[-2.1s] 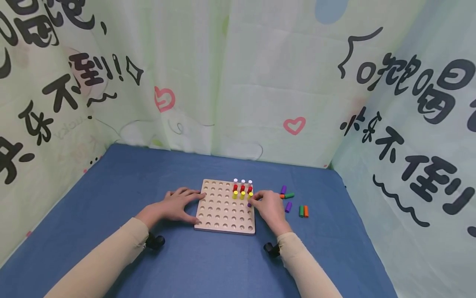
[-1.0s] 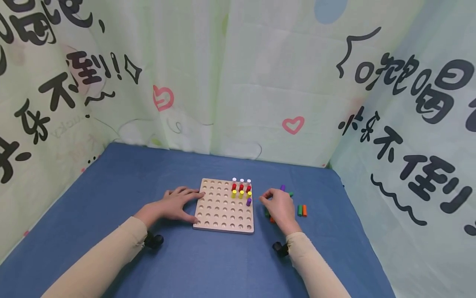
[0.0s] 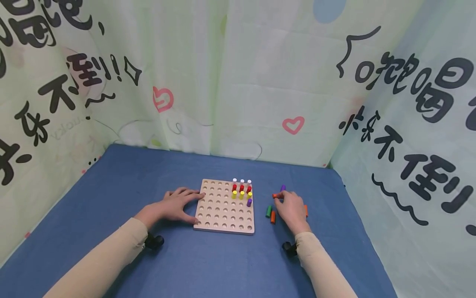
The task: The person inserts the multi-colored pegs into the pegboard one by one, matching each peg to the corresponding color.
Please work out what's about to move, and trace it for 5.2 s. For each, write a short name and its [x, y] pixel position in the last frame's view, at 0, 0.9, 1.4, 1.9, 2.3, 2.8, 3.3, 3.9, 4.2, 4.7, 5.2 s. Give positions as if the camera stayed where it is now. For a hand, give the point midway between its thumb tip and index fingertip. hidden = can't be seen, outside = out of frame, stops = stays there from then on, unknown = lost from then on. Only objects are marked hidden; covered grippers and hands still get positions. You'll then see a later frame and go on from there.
purple peg: hidden hidden [283, 196] [283, 197] [279, 197] [263, 193] [251, 194] [242, 202] stops
right hand: [282, 197] [288, 204] [287, 198] [288, 191] [286, 189] [271, 188] [260, 188] [249, 196] [248, 198] [246, 197] [262, 187]

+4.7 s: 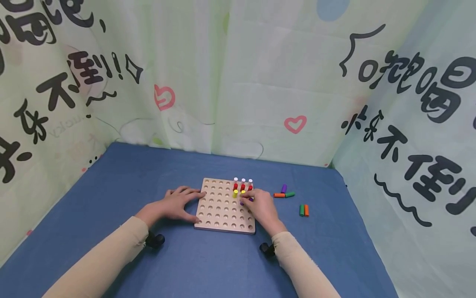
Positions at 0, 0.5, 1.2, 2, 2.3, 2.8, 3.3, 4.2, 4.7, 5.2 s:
purple peg: [283, 189] [283, 189] [283, 189] [283, 189] [281, 184] [275, 187] [267, 187] [250, 190] [244, 193] [239, 199]
right hand: [247, 197] [264, 187] [283, 187] [286, 187] [287, 185] [281, 182] [275, 183] [261, 186] [254, 190] [250, 195]

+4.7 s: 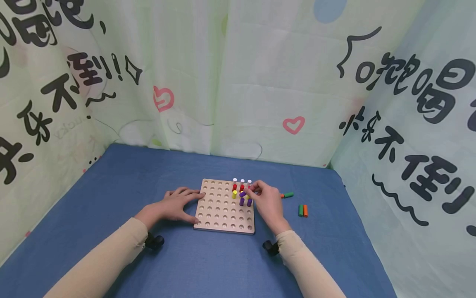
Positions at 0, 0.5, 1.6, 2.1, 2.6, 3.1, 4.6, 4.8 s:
purple peg: [243, 194] [238, 199] [234, 203] stops
right hand: [253, 190] [249, 195] [241, 200] [241, 200] [246, 199] [254, 200] [273, 207] [272, 208]

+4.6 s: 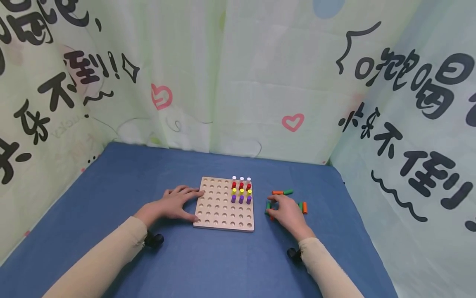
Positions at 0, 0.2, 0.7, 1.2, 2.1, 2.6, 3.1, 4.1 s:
green peg: [268, 207] [266, 207] [266, 205] [253, 206] [249, 208] stops
right hand: [273, 204] [271, 205] [270, 203] [263, 202] [256, 207] [264, 205] [288, 204] [300, 207]

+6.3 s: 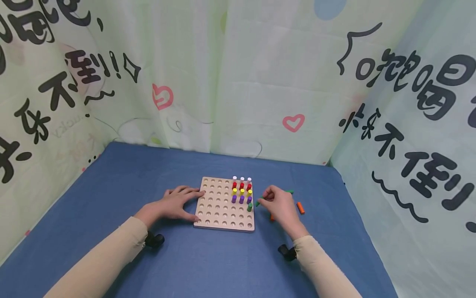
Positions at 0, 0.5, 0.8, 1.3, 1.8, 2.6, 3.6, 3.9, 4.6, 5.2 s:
green peg: [258, 204] [246, 202] [243, 205] stops
right hand: [266, 198] [256, 199] [253, 202] [252, 203] [250, 204] [254, 200] [288, 195] [291, 193] [292, 194] [290, 197]

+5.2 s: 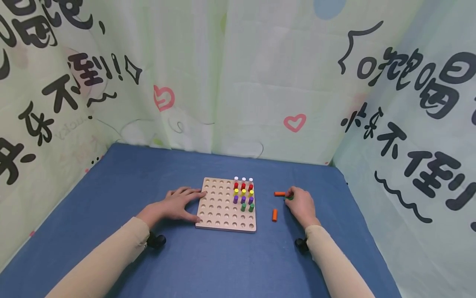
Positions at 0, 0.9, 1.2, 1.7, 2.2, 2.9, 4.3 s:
green peg: [290, 197] [273, 191] [263, 190] [241, 197] [234, 206] stops
right hand: [292, 197] [275, 191] [264, 189] [251, 193] [244, 202] [242, 205] [272, 200]

